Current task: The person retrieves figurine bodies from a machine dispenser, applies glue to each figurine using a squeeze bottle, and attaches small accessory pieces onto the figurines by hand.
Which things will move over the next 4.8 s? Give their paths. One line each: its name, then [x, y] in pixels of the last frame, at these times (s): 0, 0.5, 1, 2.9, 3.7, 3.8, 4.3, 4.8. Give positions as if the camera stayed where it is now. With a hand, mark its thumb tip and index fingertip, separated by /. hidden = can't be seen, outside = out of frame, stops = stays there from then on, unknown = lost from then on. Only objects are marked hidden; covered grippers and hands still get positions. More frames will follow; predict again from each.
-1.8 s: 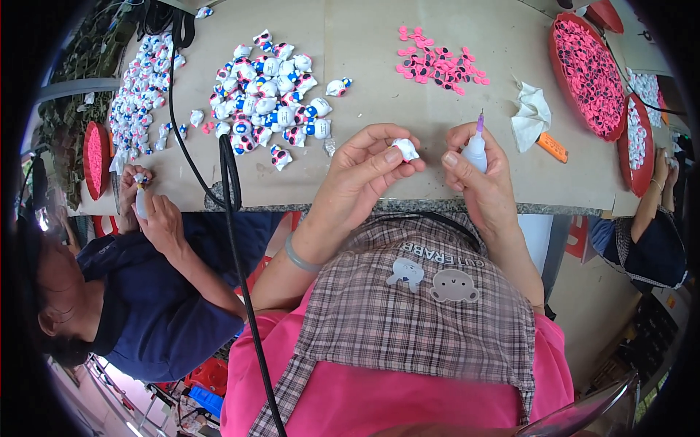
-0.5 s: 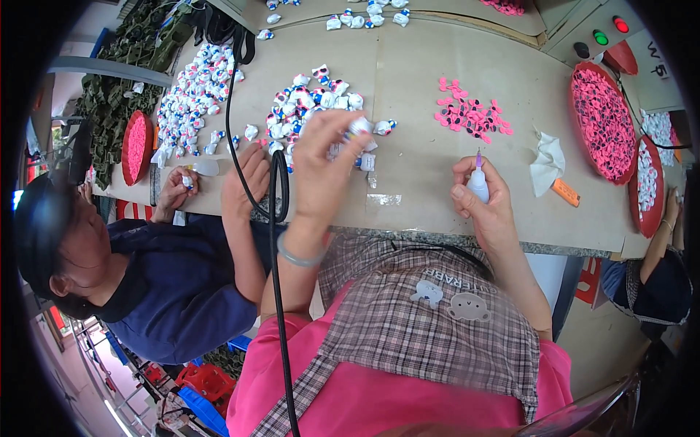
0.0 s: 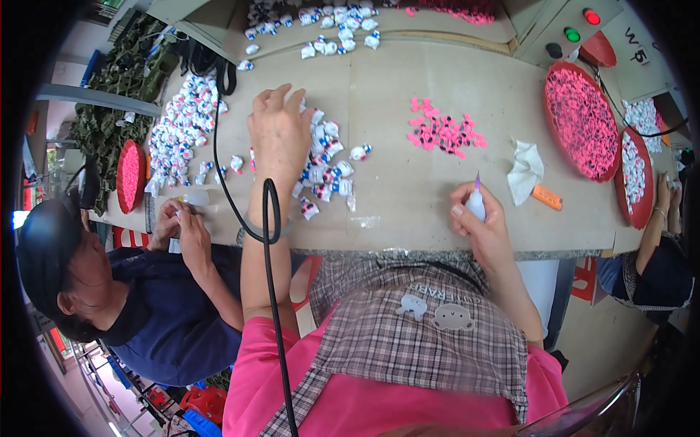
glue squeeze bottle with purple nozzle: [476, 204] [473, 203] [479, 206] [484, 220] stops
white and blue cat figurine: [321, 119] [306, 88] stops
white and blue cat figurine: hidden hidden [424, 143] [422, 209] stops
left hand: [306, 112]/[302, 91] [378, 46]/[371, 32] [414, 143]/[424, 131] [421, 215]/[424, 193] [418, 210]/[431, 188] [418, 209]/[431, 187] [418, 208]/[433, 188] [414, 204]/[429, 182]
right hand: [454, 208]/[455, 198] [450, 210]/[452, 200] [482, 201]/[482, 185] [487, 227]/[502, 192] stops

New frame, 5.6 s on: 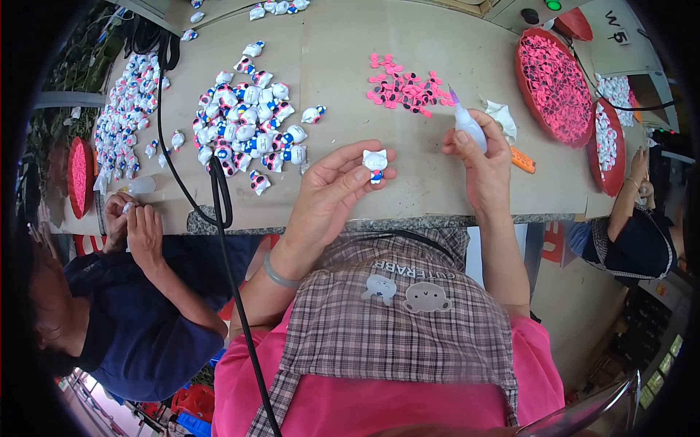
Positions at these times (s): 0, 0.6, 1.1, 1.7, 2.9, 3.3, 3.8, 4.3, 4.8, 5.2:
glue squeeze bottle with purple nozzle: [468, 127] [435, 112] [456, 137] [445, 165] [433, 174] [432, 187] [436, 180] [440, 155] [431, 159] [432, 161]
white and blue cat figurine: [375, 165] [375, 166] [380, 169] [393, 171] [387, 172] [392, 178] [395, 182] hidden hidden hidden
tiny pink sunglasses: hidden hidden [430, 139] [399, 176] [390, 180] [394, 185] [396, 191] hidden hidden hidden
left hand: [364, 168]/[377, 141] [366, 168]/[379, 145] [369, 171]/[384, 147] [387, 180]/[392, 152] [386, 182]/[392, 157] [388, 189]/[392, 166] [391, 194]/[395, 172] [227, 76]/[226, 56] [254, 49]/[252, 43] [302, 5]/[297, 0]
right hand: [456, 133]/[469, 121] [425, 113]/[436, 105] [433, 140]/[427, 137] [412, 174]/[411, 166] [400, 174]/[413, 155] [395, 189]/[401, 168] [399, 191]/[402, 174] [413, 158]/[411, 157] [406, 167]/[404, 163] [406, 170]/[402, 164]

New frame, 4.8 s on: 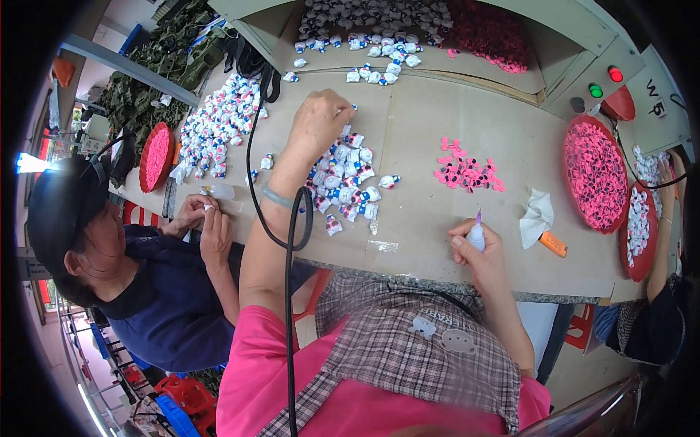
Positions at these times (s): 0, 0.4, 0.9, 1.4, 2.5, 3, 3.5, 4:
glue squeeze bottle with purple nozzle: [476, 236] [476, 237] [473, 243] [507, 237] [491, 259] stops
white and blue cat figurine: hidden hidden [423, 125] [439, 238] stops
left hand: [348, 112]/[346, 106] [390, 79]/[386, 73] [428, 137]/[431, 123] [432, 240]/[446, 220] [432, 249]/[441, 224] [433, 247]/[440, 223] [430, 244]/[442, 225] [428, 244]/[444, 225]
right hand: [454, 239]/[453, 236] [454, 242]/[452, 236] [471, 240]/[472, 220] [507, 239]/[517, 216] [486, 264]/[507, 235] [475, 261]/[497, 235] [480, 263]/[502, 238] [482, 265]/[503, 239]

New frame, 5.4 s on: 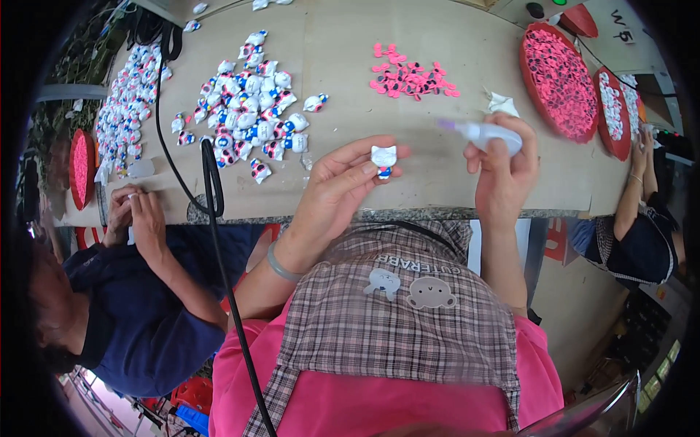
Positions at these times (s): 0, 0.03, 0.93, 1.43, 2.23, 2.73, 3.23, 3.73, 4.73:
glue squeeze bottle with purple nozzle: [489, 137] [493, 128] [477, 97] [443, 155] [436, 169] [432, 171] [427, 174] [426, 155] [437, 155]
white and blue cat figurine: [384, 161] [382, 161] [379, 159] [389, 160] [391, 172] [392, 170] [387, 172] [361, 139] hidden
tiny pink sunglasses: hidden hidden [443, 102] [399, 165] [394, 179] [392, 177] [388, 178] [363, 146] hidden
left hand: [373, 162]/[392, 137] [371, 162]/[390, 137] [366, 161]/[386, 137] [383, 169]/[390, 143] [388, 179]/[397, 156] [389, 183]/[395, 157] [385, 182]/[391, 161] [357, 148]/[361, 125] outside
right hand: [486, 144]/[499, 118] [489, 135]/[502, 111] [452, 104]/[453, 104] [412, 164]/[413, 160] [402, 175]/[418, 166] [397, 181]/[402, 158] [392, 180]/[397, 167] [396, 160]/[396, 137] [410, 161]/[407, 144]

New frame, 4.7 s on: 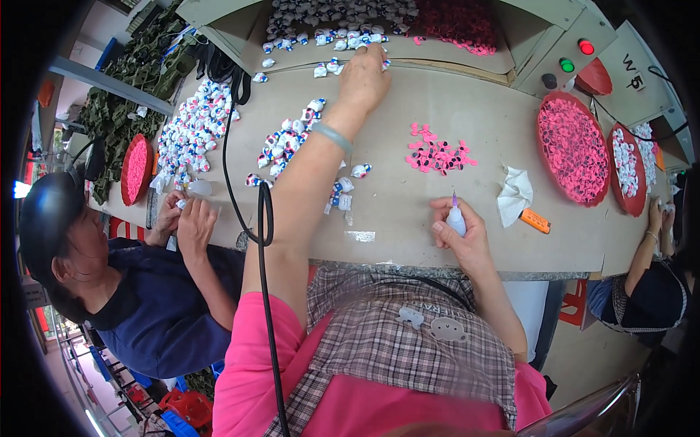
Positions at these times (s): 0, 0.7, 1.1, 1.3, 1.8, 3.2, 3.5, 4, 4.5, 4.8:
glue squeeze bottle with purple nozzle: [456, 220] [481, 214] [474, 231] [472, 231] [466, 232] [469, 234] [466, 233] [499, 195] [479, 166] [476, 173]
white and blue cat figurine: [385, 64] [410, 219] [408, 221] [408, 222] [405, 220] stops
left hand: [386, 70]/[378, 55] [407, 226]/[411, 206] [405, 227]/[412, 206] [406, 229]/[411, 206] [405, 227]/[408, 205] [399, 217]/[414, 201] stops
right hand: [433, 224]/[432, 210] [481, 214]/[489, 185] [475, 234]/[490, 199] [469, 234]/[488, 201] [458, 236]/[479, 206] [461, 237]/[483, 209] [459, 236]/[478, 209] [491, 197]/[506, 183] [472, 164]/[474, 155] [470, 176]/[473, 167]

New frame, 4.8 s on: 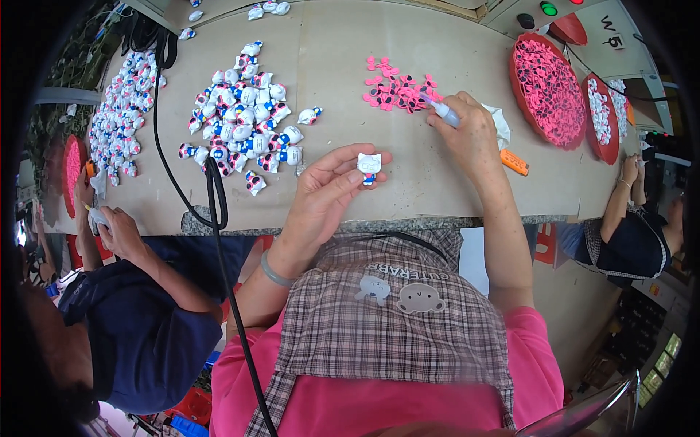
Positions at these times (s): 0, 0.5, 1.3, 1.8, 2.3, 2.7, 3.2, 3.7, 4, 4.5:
glue squeeze bottle with purple nozzle: [445, 113] [448, 126] [432, 163] [423, 170] [427, 179] [428, 177] [428, 186] [425, 174] [423, 158] [425, 157]
white and blue cat figurine: [369, 167] [369, 167] [383, 170] [385, 174] [385, 176] [383, 173] [388, 180] [384, 176] [268, 96] hidden
tiny pink sunglasses: hidden [431, 130] [388, 176] [387, 180] [385, 183] [386, 180] [388, 187] [384, 184] hidden hidden
right hand: [438, 116]/[441, 106] [443, 130]/[441, 118] [401, 174]/[405, 170] [400, 178]/[408, 170] [394, 183]/[407, 170] [391, 183]/[398, 159] [390, 189]/[394, 169] [392, 182]/[393, 164] [399, 162]/[390, 148] [403, 162]/[395, 153]

